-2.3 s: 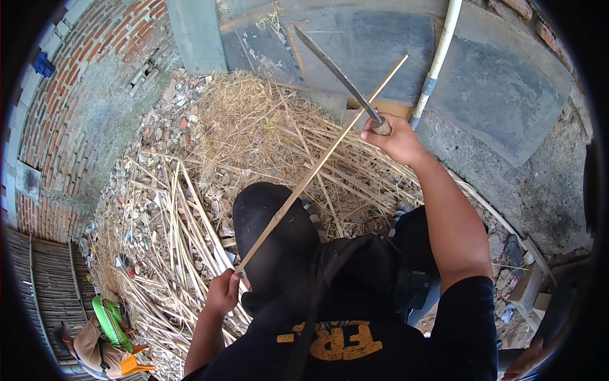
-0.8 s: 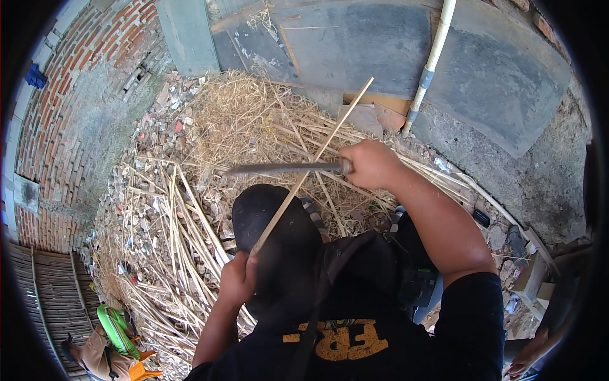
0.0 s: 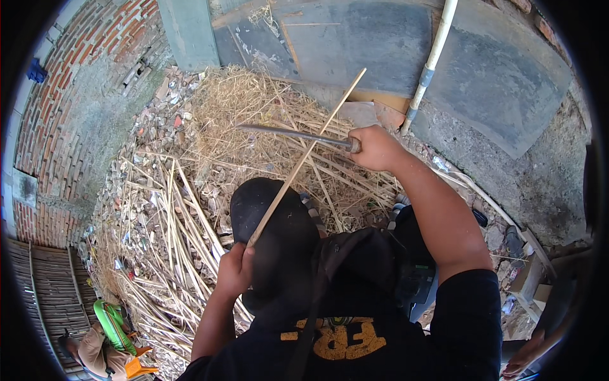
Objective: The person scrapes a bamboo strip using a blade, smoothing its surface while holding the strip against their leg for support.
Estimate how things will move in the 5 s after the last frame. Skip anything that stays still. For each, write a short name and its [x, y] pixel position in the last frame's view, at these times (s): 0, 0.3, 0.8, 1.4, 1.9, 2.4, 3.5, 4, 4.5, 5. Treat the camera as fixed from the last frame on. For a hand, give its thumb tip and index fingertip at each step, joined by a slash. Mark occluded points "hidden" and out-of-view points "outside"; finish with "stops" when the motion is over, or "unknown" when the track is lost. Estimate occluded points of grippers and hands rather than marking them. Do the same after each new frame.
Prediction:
machete with wooden handle: [304, 135] [289, 164] [311, 130] [297, 148] [302, 143] [318, 120] [301, 158] [307, 146] [319, 132] [327, 116]
right hand: [351, 156]/[352, 145] [345, 168]/[343, 158] [355, 153]/[354, 146] [353, 156]/[350, 149] [355, 156]/[351, 150] [363, 145]/[361, 135] [358, 161]/[357, 151] [364, 153]/[360, 145] [373, 151]/[371, 144] [367, 143]/[368, 133]

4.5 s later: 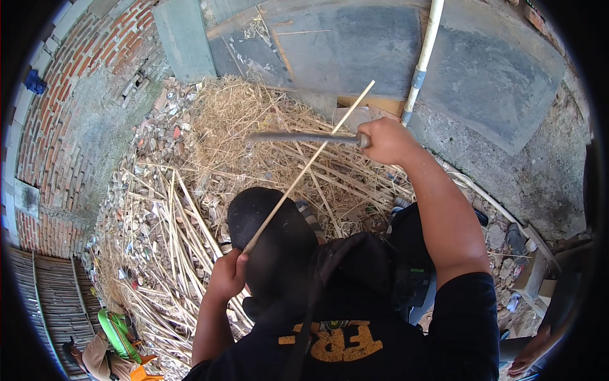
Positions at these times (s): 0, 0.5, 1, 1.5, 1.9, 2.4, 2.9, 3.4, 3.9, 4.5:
machete with wooden handle: [315, 137] [322, 121] [324, 120] [324, 120] [328, 130] [327, 120] [325, 122] [324, 120] [367, 79] [294, 161]
left hand: [246, 255]/[240, 266] [246, 251]/[242, 263] [246, 251]/[241, 262] [248, 253]/[241, 263] [244, 265]/[239, 274] stops
right hand: [369, 155]/[367, 148] [363, 147]/[363, 137] [371, 142]/[369, 135] [373, 139]/[371, 131] [380, 143]/[377, 135] [374, 143]/[372, 133] [373, 142]/[373, 131] [378, 136]/[376, 126] [396, 119]/[403, 112] [351, 170]/[346, 158]

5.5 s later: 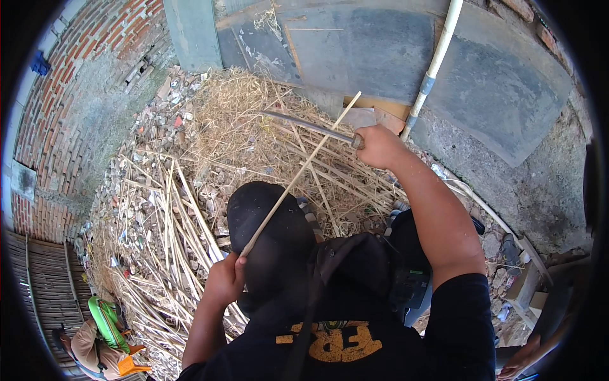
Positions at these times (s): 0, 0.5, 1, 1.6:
machete with wooden handle: [318, 129] [306, 136] [295, 159] [333, 117]
right hand: [362, 150]/[360, 141] [351, 160]/[349, 148] [350, 169]/[347, 159] [374, 142]/[373, 137]

